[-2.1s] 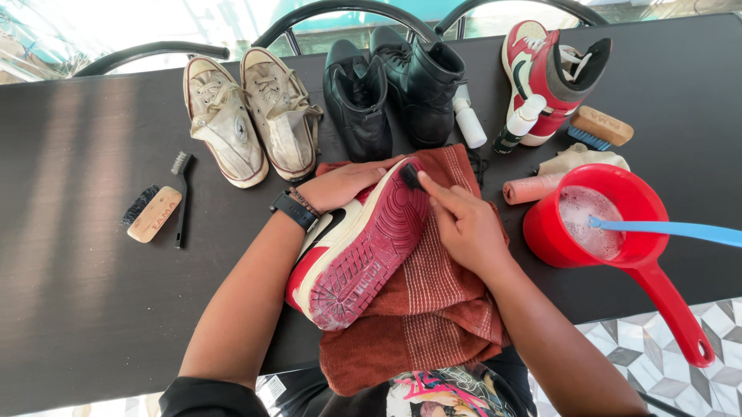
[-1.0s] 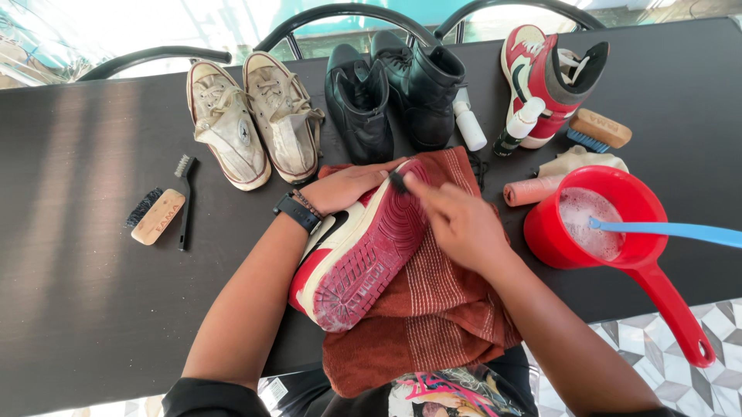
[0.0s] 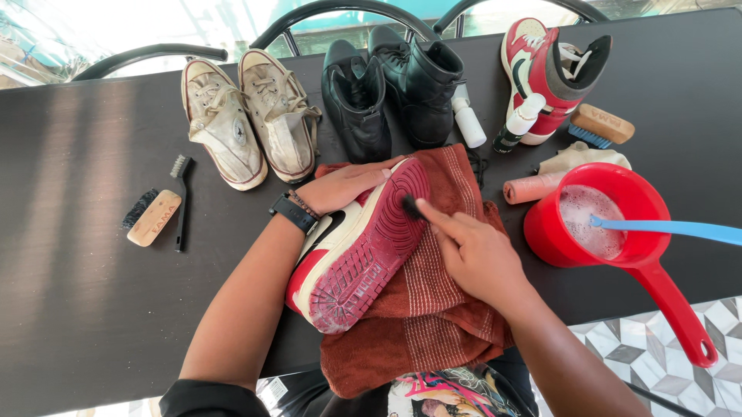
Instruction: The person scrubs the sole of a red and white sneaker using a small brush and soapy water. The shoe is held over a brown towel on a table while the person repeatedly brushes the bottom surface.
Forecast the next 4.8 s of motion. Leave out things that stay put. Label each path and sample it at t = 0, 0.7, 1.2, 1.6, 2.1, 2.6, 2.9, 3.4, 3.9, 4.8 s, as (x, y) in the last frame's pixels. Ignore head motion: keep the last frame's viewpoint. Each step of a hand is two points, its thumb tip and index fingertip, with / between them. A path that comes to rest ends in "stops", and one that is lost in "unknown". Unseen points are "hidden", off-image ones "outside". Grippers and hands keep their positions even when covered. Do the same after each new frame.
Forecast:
small black scrubbing brush: (421, 214) (416, 191) (410, 211) (404, 220) (431, 185) (401, 218) (398, 219) (422, 188) (404, 214) (430, 166)
right hand: (438, 232)/(420, 204) (435, 212)/(416, 181) (436, 227)/(411, 204) (431, 235)/(404, 213) (446, 204)/(430, 179) (423, 231)/(399, 211) (422, 233)/(400, 215) (436, 205)/(423, 182) (427, 226)/(404, 204) (444, 181)/(428, 157)

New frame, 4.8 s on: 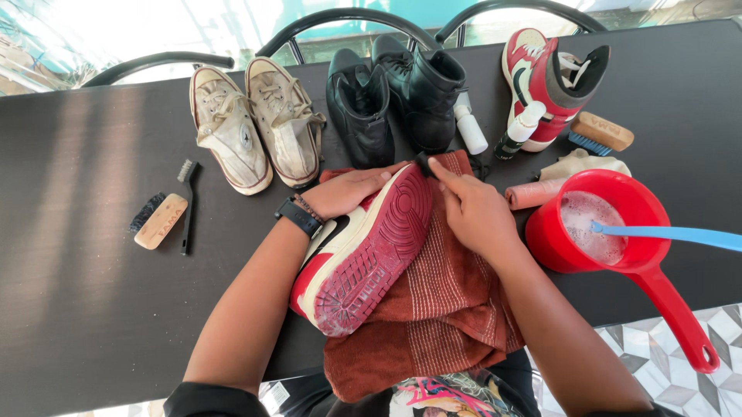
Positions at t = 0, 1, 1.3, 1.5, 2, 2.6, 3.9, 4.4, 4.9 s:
red and white high-top sneaker: (362, 253) (360, 253) (359, 252) (359, 252) (361, 253) (360, 251) (371, 235) (377, 238) (381, 232)
small black scrubbing brush: (432, 171) (413, 199) (413, 198) (416, 194) (433, 180) (420, 201) (432, 213) (434, 213) (413, 233)
left hand: (392, 171)/(410, 160) (395, 175)/(408, 162) (394, 174)/(409, 162) (394, 176)/(409, 163) (395, 179)/(409, 163) (390, 171)/(408, 162) (414, 179)/(418, 148) (373, 340)/(365, 240) (353, 252)/(375, 214)
right hand: (446, 187)/(430, 163) (426, 208)/(409, 188) (427, 208)/(410, 189) (432, 206)/(414, 185) (448, 194)/(435, 172) (442, 224)/(422, 199) (452, 230)/(433, 207) (450, 232)/(432, 206) (437, 251)/(415, 229)

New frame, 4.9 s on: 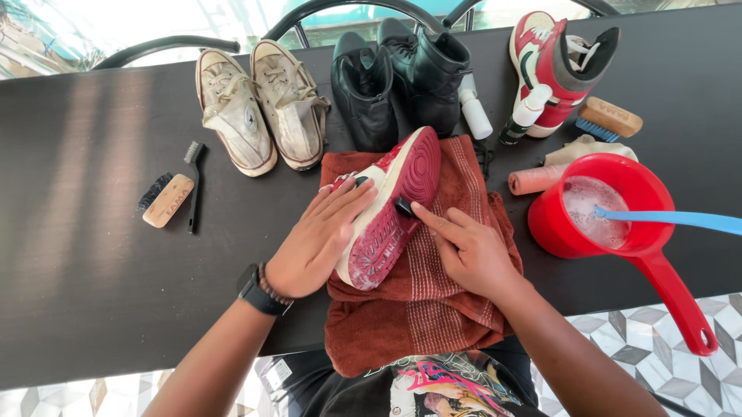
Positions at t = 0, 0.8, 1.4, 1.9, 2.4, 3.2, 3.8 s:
red and white high-top sneaker: (380, 211) (372, 220) (377, 223) (380, 220) (370, 212) (360, 212) (360, 212)
small black scrubbing brush: (413, 213) (369, 233) (373, 238) (418, 179) (421, 181) (469, 181) (488, 177)
left hand: (352, 229)/(375, 193) (379, 171)/(387, 153) (387, 168)/(395, 154) (387, 167)/(400, 150) (366, 158)/(377, 163) (356, 155)/(359, 188) (359, 157)/(355, 194)
right hand: (436, 232)/(414, 209) (413, 248)/(374, 231) (416, 254)/(376, 232) (450, 196)/(421, 172) (441, 197)/(420, 178) (477, 197)/(471, 179) (497, 207)/(502, 169)

